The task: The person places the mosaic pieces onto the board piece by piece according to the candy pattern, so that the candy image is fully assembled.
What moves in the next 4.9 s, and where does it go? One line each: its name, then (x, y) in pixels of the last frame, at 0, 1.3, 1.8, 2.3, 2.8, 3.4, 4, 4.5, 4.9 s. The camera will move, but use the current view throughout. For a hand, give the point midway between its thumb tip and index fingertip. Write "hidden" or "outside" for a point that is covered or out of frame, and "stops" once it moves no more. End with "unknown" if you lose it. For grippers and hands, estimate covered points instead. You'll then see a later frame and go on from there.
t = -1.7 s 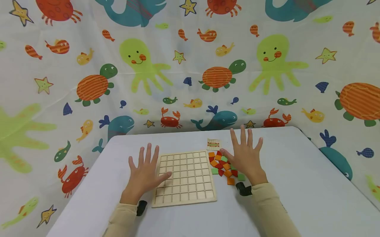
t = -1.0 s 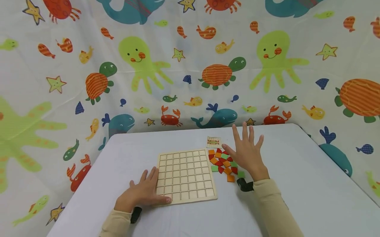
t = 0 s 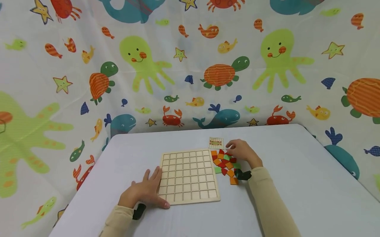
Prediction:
red quarter-circle mosaic piece: (229, 154) (232, 149) (208, 144) (187, 149) (168, 157) (164, 165) stops
right hand: (224, 152) (228, 148) (205, 143) (182, 148) (165, 158) (162, 165) stops

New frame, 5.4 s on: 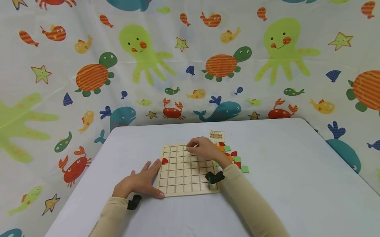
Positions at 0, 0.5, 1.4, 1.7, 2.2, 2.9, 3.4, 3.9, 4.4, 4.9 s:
orange square mosaic piece: (222, 149) (222, 149) (222, 149) (221, 147) (221, 147) (211, 145) (193, 151) (174, 157) (165, 163) (164, 165)
right hand: (184, 149) (210, 133) (218, 148) (218, 148) (218, 148) (208, 143) (191, 150) (172, 155) (162, 161) (162, 164)

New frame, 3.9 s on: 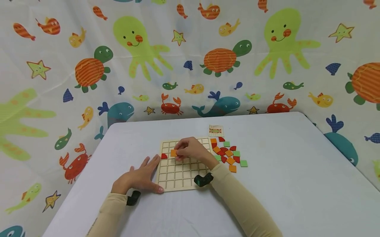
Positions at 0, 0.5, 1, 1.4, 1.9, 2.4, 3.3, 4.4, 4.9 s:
orange square mosaic piece: (173, 153) (164, 160) stops
red quarter-circle mosaic piece: (221, 139) (221, 139) (221, 139) (221, 139) (221, 139) (221, 139) (221, 139) (222, 137) (214, 137)
right hand: (171, 152) (161, 158) (161, 160) (161, 161) (163, 154) (181, 139) (217, 131) (218, 136) (211, 135)

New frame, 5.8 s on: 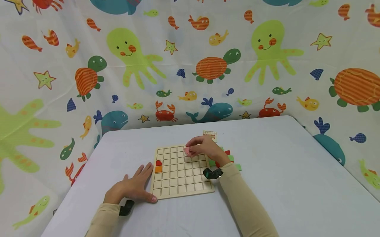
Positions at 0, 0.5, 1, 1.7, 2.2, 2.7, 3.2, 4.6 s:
red quarter-circle mosaic piece: (187, 151) (176, 159) (166, 164) (157, 172) stops
right hand: (184, 148) (173, 156) (164, 162) (156, 171) (155, 173) (155, 173) (155, 173) (190, 139)

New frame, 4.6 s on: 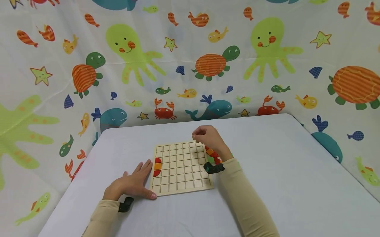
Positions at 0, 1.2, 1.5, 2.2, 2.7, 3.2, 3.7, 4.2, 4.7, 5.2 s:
red quarter-circle mosaic piece: (225, 150) (225, 150) (225, 150) (224, 147) (226, 143) (209, 138) (196, 138) (183, 144) (174, 151) (168, 155)
right hand: (189, 137) (214, 139) (220, 146) (223, 149) (223, 140) (206, 135) (194, 135) (180, 143) (171, 149) (166, 154)

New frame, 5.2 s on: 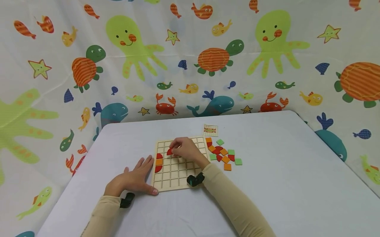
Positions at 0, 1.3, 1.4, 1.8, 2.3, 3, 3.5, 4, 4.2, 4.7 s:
light green square mosaic piece: (220, 142) (220, 142) (220, 142) (220, 142) (220, 142) (220, 142) (220, 142) (219, 142) (219, 138) (212, 136)
right hand: (167, 150) (163, 154) (163, 154) (164, 154) (170, 147) (196, 131) (213, 135) (216, 142) (216, 135) (209, 132)

